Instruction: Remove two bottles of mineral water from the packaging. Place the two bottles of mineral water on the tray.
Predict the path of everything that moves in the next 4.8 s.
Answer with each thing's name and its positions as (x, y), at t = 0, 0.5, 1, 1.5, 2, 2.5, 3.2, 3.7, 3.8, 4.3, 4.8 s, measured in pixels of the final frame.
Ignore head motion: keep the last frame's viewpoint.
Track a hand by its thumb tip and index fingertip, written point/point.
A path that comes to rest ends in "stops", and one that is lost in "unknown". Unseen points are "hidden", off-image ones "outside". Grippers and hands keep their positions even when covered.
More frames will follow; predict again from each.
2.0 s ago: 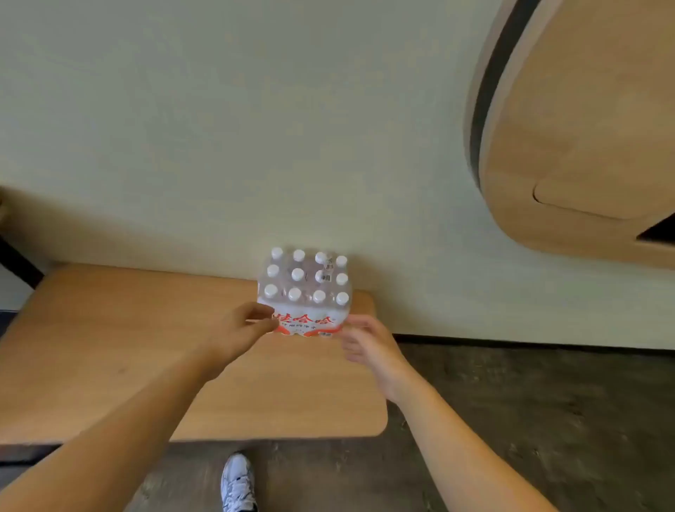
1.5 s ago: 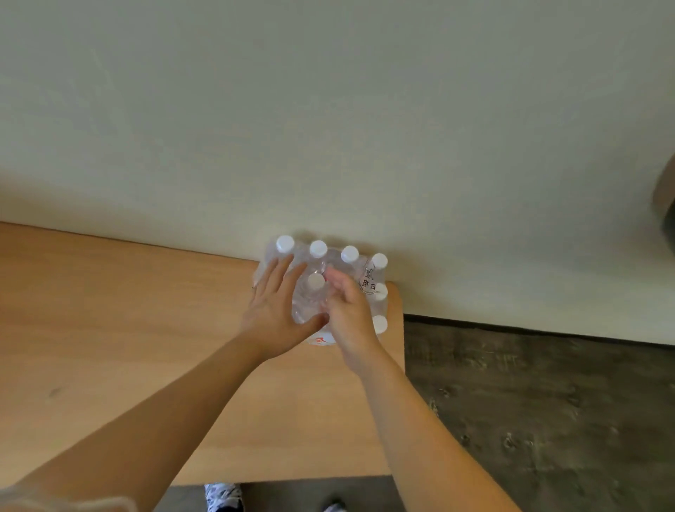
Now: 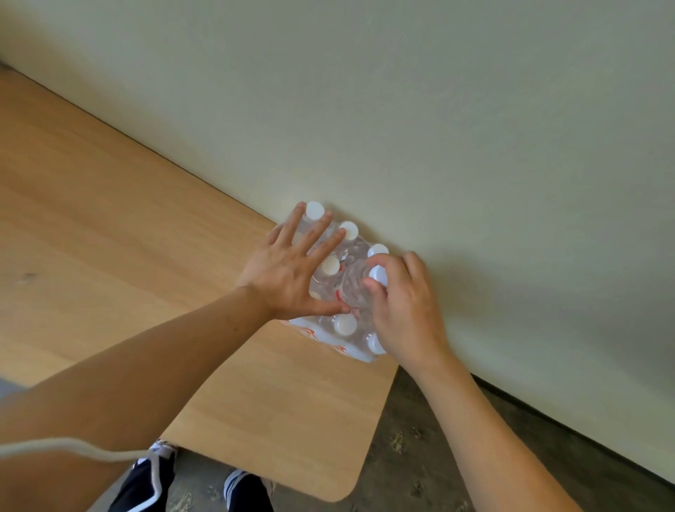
clear water bottle with white cap and red-white label: (361, 286) (373, 283) (254, 311) (191, 324) (211, 311) (235, 320) (255, 330) (239, 354) (229, 357) hidden hidden
clear water bottle with white cap and red-white label: (327, 276) (325, 277) (323, 278) (321, 279) (330, 277) (357, 266) (365, 304) (359, 281) (367, 282) outside hidden
left hand: (351, 304)/(340, 224) (343, 340)/(339, 227) (261, 362)/(266, 310) (215, 354)/(212, 307) (233, 338)/(232, 293) (256, 351)/(254, 304) (277, 361)/(269, 318) (268, 380)/(254, 337) (259, 381)/(245, 334) unknown
right hand: (373, 279)/(375, 265) (458, 260)/(453, 231) (353, 239)/(338, 231) (312, 267)/(318, 255) (325, 275)/(328, 261) (394, 278)/(407, 241) (373, 300)/(401, 262) (306, 306)/(338, 267) (309, 318)/(334, 272) unknown

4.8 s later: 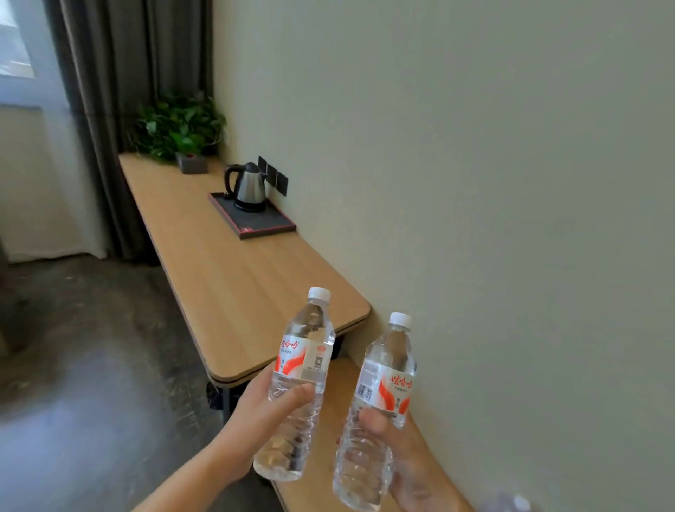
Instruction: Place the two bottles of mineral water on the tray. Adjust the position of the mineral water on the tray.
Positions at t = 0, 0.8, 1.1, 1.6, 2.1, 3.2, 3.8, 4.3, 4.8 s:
clear water bottle with white cap and red-white label: (297, 380) (163, 212) (147, 184) (145, 162) (197, 184) (218, 209) (223, 206) (216, 196) (203, 185)
clear water bottle with white cap and red-white label: (378, 410) (210, 216) (182, 186) (171, 173) (208, 189) (222, 213) (232, 214) (221, 200) (205, 185)
left hand: (315, 389)/(311, 370) (169, 210)/(176, 215) (151, 182)/(157, 188) (141, 158)/(156, 169) (194, 188)/(200, 187) (205, 218)/(221, 206) (211, 213)/(230, 205) (206, 205)/(225, 189) (212, 175)/(220, 173)
right hand: (352, 434)/(353, 401) (191, 216)/(200, 222) (165, 184)/(175, 190) (153, 169)/(172, 178) (195, 186)/(210, 190) (209, 213)/(221, 213) (215, 213)/(236, 216) (208, 200)/(231, 198) (215, 175)/(219, 170)

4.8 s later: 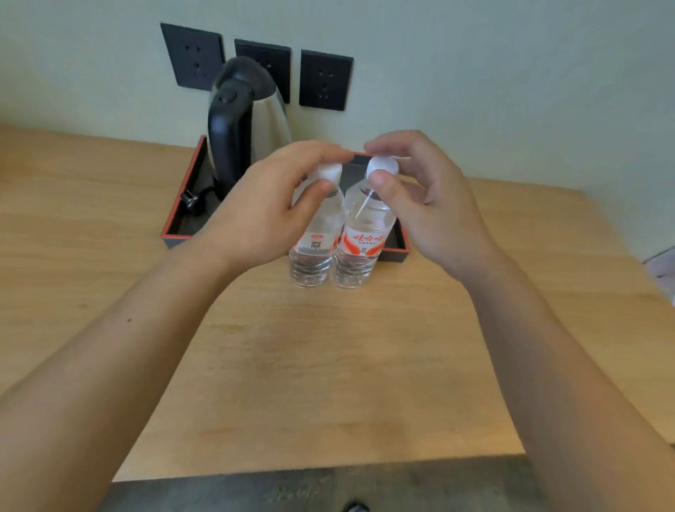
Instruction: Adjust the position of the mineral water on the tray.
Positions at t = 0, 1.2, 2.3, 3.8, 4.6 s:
clear water bottle with white cap and red-white label: (316, 232) (312, 232) (311, 232) (344, 126) (344, 117)
clear water bottle with white cap and red-white label: (364, 230) (359, 234) (361, 229) (380, 122) (378, 128)
left hand: (326, 182)/(346, 153) (347, 185)/(318, 156) (327, 266)/(298, 188) (350, 152)/(333, 95) (352, 145)/(330, 79)
right hand: (375, 174)/(368, 148) (372, 183)/(352, 165) (341, 250)/(363, 206) (367, 132)/(380, 100) (364, 139)/(385, 112)

